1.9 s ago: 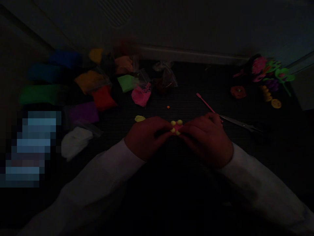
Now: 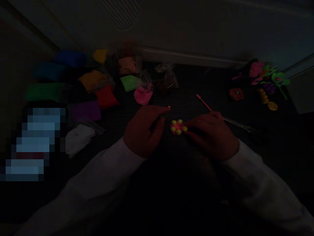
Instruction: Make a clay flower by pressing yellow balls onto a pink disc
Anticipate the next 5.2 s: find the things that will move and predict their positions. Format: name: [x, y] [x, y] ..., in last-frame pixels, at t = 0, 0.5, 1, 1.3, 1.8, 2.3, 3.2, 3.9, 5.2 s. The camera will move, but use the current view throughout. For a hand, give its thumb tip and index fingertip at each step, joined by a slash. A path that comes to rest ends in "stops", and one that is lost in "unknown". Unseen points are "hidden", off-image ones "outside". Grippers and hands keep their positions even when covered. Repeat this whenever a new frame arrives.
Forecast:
small yellow clay ball: [185, 128] [191, 125] [202, 123] [206, 115] [206, 122] [204, 118] [202, 119] [204, 115] [189, 117]
left hand: [164, 122]/[169, 111] [162, 120]/[167, 111] [163, 120]/[167, 111] [162, 117]/[166, 110] [166, 121]/[170, 112] [166, 121]/[170, 115] [165, 120]/[170, 116] [166, 121]/[169, 116] [184, 116]/[192, 117]
right hand: [189, 132]/[184, 126] [192, 131]/[191, 124] [198, 127]/[199, 125] [204, 123]/[201, 114] [198, 125]/[202, 121] [197, 122]/[202, 117] [197, 125]/[200, 118] [203, 120]/[198, 115] [191, 128]/[185, 109]

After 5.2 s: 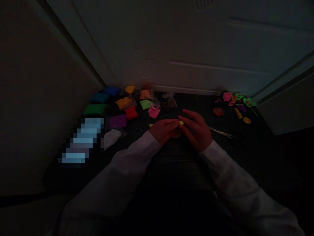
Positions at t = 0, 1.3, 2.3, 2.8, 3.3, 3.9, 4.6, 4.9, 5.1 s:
small yellow clay ball: [181, 123] [171, 123] [168, 119] [165, 119] [168, 117] [166, 119] [181, 128] [182, 131] hidden
left hand: [179, 122]/[184, 123] [177, 125]/[176, 122] [169, 113]/[173, 119] [163, 108]/[168, 122] [167, 113]/[167, 114] [165, 107]/[167, 124] [181, 128]/[183, 128] [183, 130]/[184, 131] [183, 132]/[184, 132]
right hand: [183, 129]/[178, 117] [189, 130]/[186, 120] [191, 130]/[187, 120] [190, 130]/[186, 120] [189, 130]/[185, 121] [189, 130]/[185, 121] [183, 134]/[180, 122] [182, 135]/[181, 128] [182, 135]/[180, 128]

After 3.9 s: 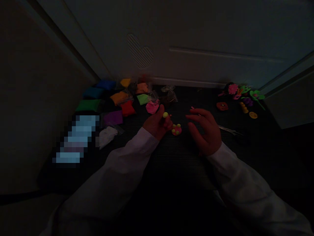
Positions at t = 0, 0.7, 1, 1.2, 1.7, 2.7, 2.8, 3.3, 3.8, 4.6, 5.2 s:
small yellow clay ball: [165, 115] [181, 125] [183, 128] hidden hidden [184, 129] [184, 128] stops
left hand: [164, 102]/[166, 121] [182, 125]/[184, 124] [184, 128]/[185, 128] [185, 129]/[185, 129] [184, 129]/[185, 130] [184, 130]/[185, 130] [184, 131]/[186, 130] [184, 128]/[186, 129] [184, 129]/[185, 129] [183, 126]/[186, 132] [183, 127]/[187, 128]
right hand: [191, 127]/[186, 117] [184, 131]/[180, 118] [183, 133]/[181, 125] [183, 133]/[181, 125] [183, 135]/[182, 127] [184, 135]/[185, 128] [184, 134]/[185, 127] [185, 133]/[180, 123] [184, 134]/[180, 124] [185, 134]/[182, 124] [186, 133]/[181, 121]

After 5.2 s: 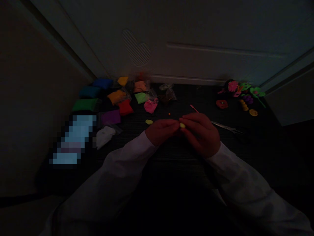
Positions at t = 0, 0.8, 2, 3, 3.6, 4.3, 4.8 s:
small yellow clay ball: [183, 125] [174, 115] [163, 120] hidden hidden [158, 126] [159, 129]
left hand: [181, 126]/[186, 127] [147, 102]/[183, 108] [145, 101]/[177, 104] [146, 103]/[177, 105] [151, 106]/[181, 109] [141, 102]/[173, 101] [146, 103]/[174, 103]
right hand: [185, 132]/[180, 120] [177, 135]/[176, 114] [165, 150]/[162, 123] [163, 161]/[157, 131] [164, 152]/[163, 123] [163, 156]/[159, 129] [164, 155]/[157, 131]

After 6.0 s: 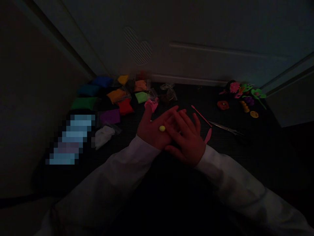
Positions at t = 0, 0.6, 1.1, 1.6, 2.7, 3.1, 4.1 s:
small yellow clay ball: [162, 128] [169, 134] [180, 125] [172, 114] [187, 123] [183, 128] [181, 129]
left hand: [151, 105]/[178, 107] [160, 108]/[186, 111] [180, 121]/[182, 123] [173, 114]/[176, 111] [173, 119]/[173, 111] [178, 141]/[182, 115] [178, 137]/[182, 115]
right hand: [165, 150]/[162, 126] [173, 139]/[171, 131] [183, 131]/[183, 121] [195, 125]/[194, 113] [189, 127]/[186, 120] [187, 133]/[181, 122] [184, 134]/[179, 126]

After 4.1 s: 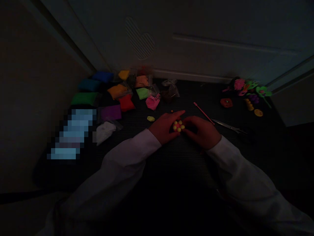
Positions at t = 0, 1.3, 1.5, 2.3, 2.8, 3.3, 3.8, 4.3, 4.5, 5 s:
pink clay disc with yellow petals: [178, 127] [178, 125] [178, 126] [185, 119] [186, 119] [185, 118] [184, 118] stops
small yellow clay ball: [183, 127] [182, 126] [182, 126] [189, 119] [191, 120] [193, 119] [191, 118] [191, 117] [187, 113] [187, 113]
left hand: [179, 134]/[184, 112] [181, 132]/[184, 113] [180, 136]/[182, 111] [182, 130]/[183, 100] [183, 133]/[187, 105] [183, 135]/[185, 105] [183, 133]/[184, 104] [185, 132]/[183, 104] [185, 129]/[179, 101] [185, 129]/[180, 102]
right hand: [185, 131]/[181, 123] [185, 129]/[182, 126] [185, 131]/[184, 123] [191, 127]/[187, 114] [191, 125]/[189, 119] [193, 124]/[191, 117] [194, 123]/[193, 115] [194, 122]/[192, 112] [190, 125]/[194, 112] [188, 126]/[188, 119]

